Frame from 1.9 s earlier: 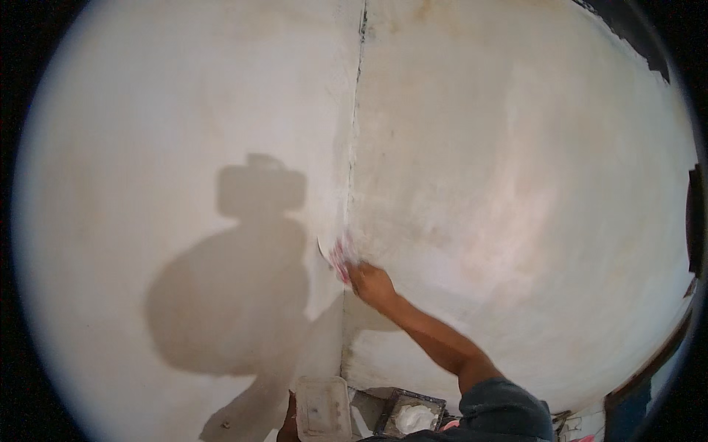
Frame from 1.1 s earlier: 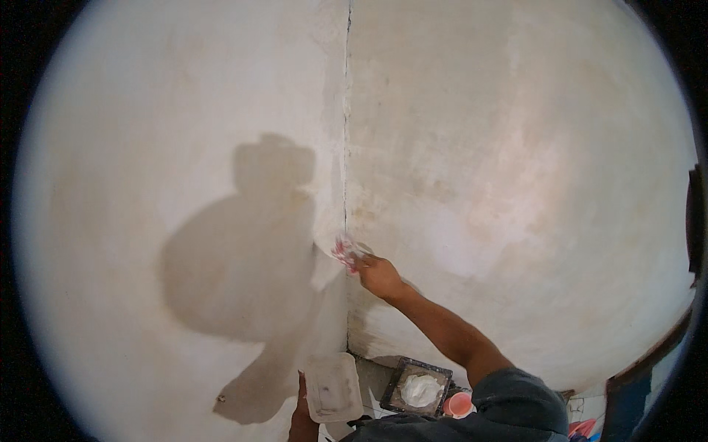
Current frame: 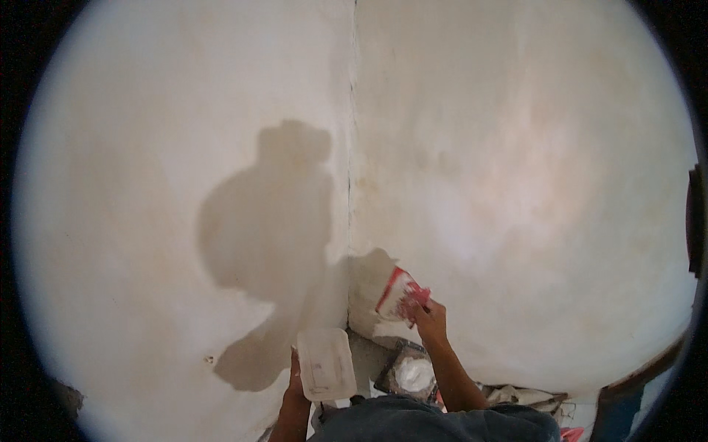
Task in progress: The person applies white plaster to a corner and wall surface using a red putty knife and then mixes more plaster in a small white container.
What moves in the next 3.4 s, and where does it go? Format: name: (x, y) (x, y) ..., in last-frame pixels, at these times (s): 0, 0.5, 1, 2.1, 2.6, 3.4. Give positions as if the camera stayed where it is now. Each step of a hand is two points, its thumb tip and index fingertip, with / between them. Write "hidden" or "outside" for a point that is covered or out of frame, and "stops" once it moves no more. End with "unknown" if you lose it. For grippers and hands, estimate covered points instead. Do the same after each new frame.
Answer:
red putty knife: (402, 296) (454, 349) (490, 415) (452, 365) (464, 363) (460, 363)
small white plastic container: (326, 364) (342, 403) (407, 384) hidden hidden hidden
left hand: (294, 347)/(326, 340) (304, 387)/(328, 376) (377, 360)/(405, 365) unknown
right hand: (415, 303)/(411, 299) (468, 354)/(465, 352) (495, 420)/(492, 417) (459, 367)/(457, 369) (468, 364)/(466, 366) (461, 364)/(460, 366)

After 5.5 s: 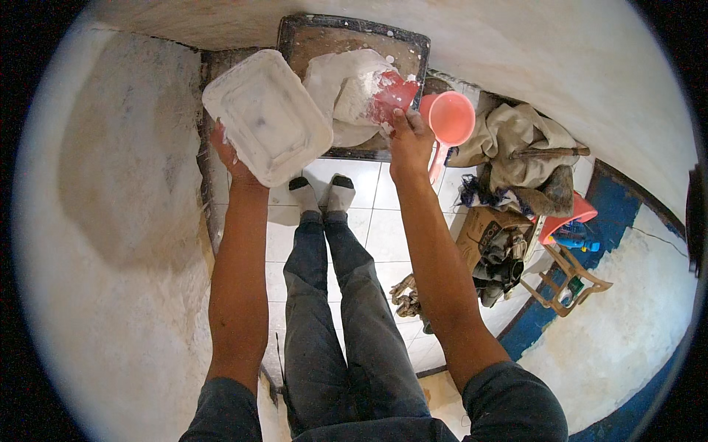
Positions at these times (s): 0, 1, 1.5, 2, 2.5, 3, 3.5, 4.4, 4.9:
red putty knife: (382, 97) (411, 125) (390, 135) (397, 120) (390, 75) (393, 76) (417, 95) (408, 92) (393, 87)
small white plastic container: (268, 117) (317, 155) (357, 155) (359, 149) (371, 122) (376, 115) (392, 133) (387, 133) (377, 129)
pink water dipper: (450, 118) (450, 118) (450, 118) (450, 118) (464, 117) (514, 156) (509, 168) (519, 177) (506, 183)
left hand: (205, 135)/(236, 96) (244, 156)/(290, 122) (301, 136)/(337, 110) (310, 134)/(329, 109) (328, 118)/(341, 101) (356, 129)/(353, 111) (376, 146)/(376, 128) (368, 147)/(371, 130) (358, 144)/(360, 128)
right hand: (395, 110)/(391, 108) (435, 148)/(429, 138) (422, 158)/(425, 149) (448, 148)/(467, 152) (433, 146)/(432, 154) (453, 208)/(450, 203) (443, 214)/(449, 211) (453, 220)/(453, 216) (445, 226)/(446, 222)

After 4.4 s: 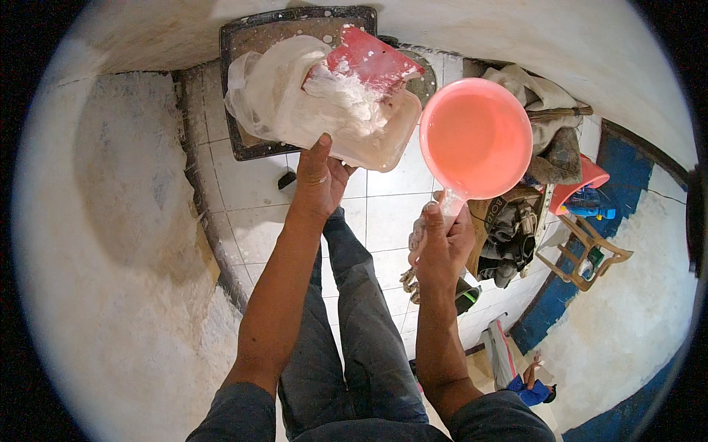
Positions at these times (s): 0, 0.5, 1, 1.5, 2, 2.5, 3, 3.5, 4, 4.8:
red putty knife: (362, 67) (345, 66) (344, 65) (346, 64) (348, 66) (339, 65) (338, 67) (333, 63) (329, 64) (347, 73)
small white plastic container: (347, 116) (335, 113) (335, 112) (336, 111) (337, 112) (331, 109) (323, 116) (320, 114) (317, 113) (332, 121)
pink water dipper: (476, 138) (466, 147) (458, 146) (455, 145) (452, 145) (437, 104) (418, 80) (420, 89) (418, 88) hidden
left hand: (323, 134)/(334, 116) (312, 134)/(321, 116) (313, 134)/(318, 113) (316, 134)/(320, 112) (315, 134)/(322, 114) (307, 135)/(312, 115) (292, 135)/(306, 119) (289, 136)/(303, 117) (287, 135)/(299, 114) (303, 135)/(310, 116)
right hand: (431, 203)/(433, 197) (425, 210)/(427, 204) (418, 212)/(425, 209) (413, 212)/(423, 214) (411, 213)/(422, 217) (409, 147)/(411, 154) (401, 118)/(404, 122) (396, 131)/(408, 126) (392, 127)/(408, 124) (373, 83)/(384, 62)

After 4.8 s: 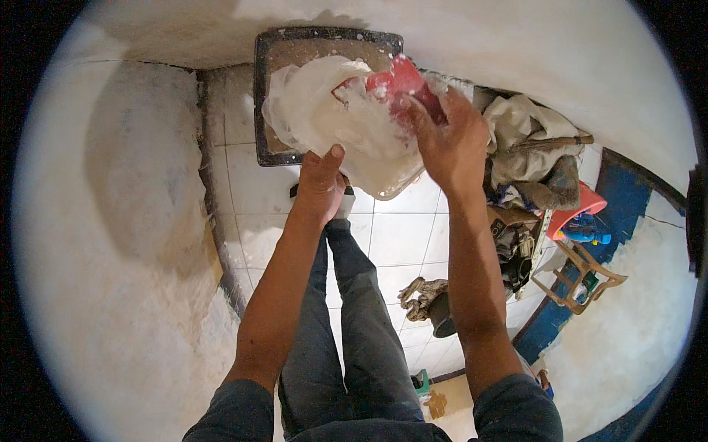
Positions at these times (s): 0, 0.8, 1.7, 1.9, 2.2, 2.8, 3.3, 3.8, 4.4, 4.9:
red putty knife: (387, 94) (403, 104) hidden hidden hidden hidden hidden hidden hidden hidden
small white plastic container: (364, 135) (370, 129) outside hidden hidden hidden hidden hidden hidden hidden
right hand: (410, 106)/(420, 88) (448, 149)/(463, 100) unknown

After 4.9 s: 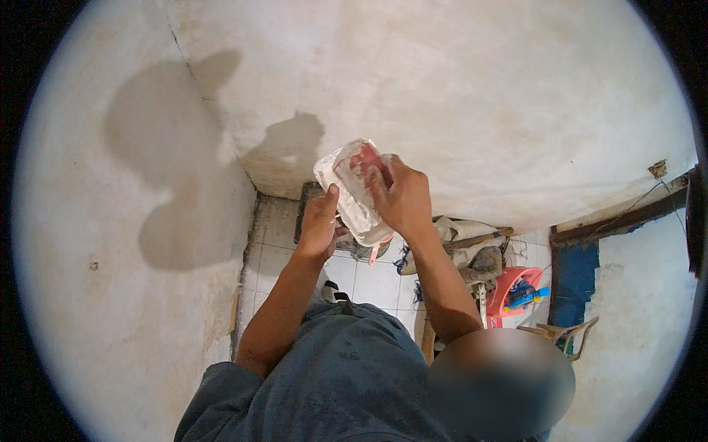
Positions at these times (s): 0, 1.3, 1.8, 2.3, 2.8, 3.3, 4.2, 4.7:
red putty knife: (361, 168) (356, 172) (365, 175) (366, 178) (321, 207) (318, 209) (349, 184) (368, 187)
small white plastic container: (355, 192) (353, 195) (354, 198) (341, 204) (338, 197) (341, 193) (340, 210) (345, 211)
left hand: (333, 187)/(352, 193) (332, 187)/(349, 195) (329, 188)/(348, 187) (308, 199)/(342, 179) (288, 201)/(331, 179) (288, 203)/(328, 184) (290, 199)/(338, 178) (300, 195)/(349, 180)
right hand: (379, 167)/(385, 166) (366, 183)/(370, 173) (379, 180)/(385, 172) (371, 189)/(380, 175) (341, 219)/(337, 200) (333, 236)/(325, 214) (362, 193)/(371, 194) (378, 193)/(384, 193)

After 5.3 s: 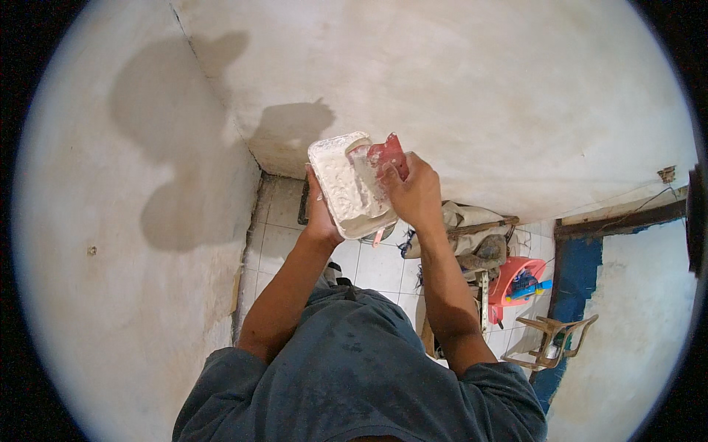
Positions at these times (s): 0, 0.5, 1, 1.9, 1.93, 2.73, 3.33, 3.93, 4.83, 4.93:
red putty knife: (379, 161) (346, 161) (355, 162) (367, 161) (361, 162) (356, 164) (348, 169) (346, 166) (353, 164) (336, 166)
small white plastic container: (352, 186) (345, 185) (348, 187) (337, 185) (338, 185) (337, 191) stops
left hand: (307, 167)/(357, 153) (307, 164)/(354, 151) (306, 164)/(355, 151) (293, 171)/(341, 148) (295, 171)/(341, 149) (291, 173)/(341, 154) stops
right hand: (391, 168)/(400, 171) (354, 178)/(367, 177) (362, 172)/(373, 172) (377, 167)/(390, 172) (370, 169)/(384, 173) (360, 171)/(374, 174) (364, 175)/(377, 179) (354, 175)/(368, 176) (363, 170)/(374, 173) (351, 174)/(362, 176)

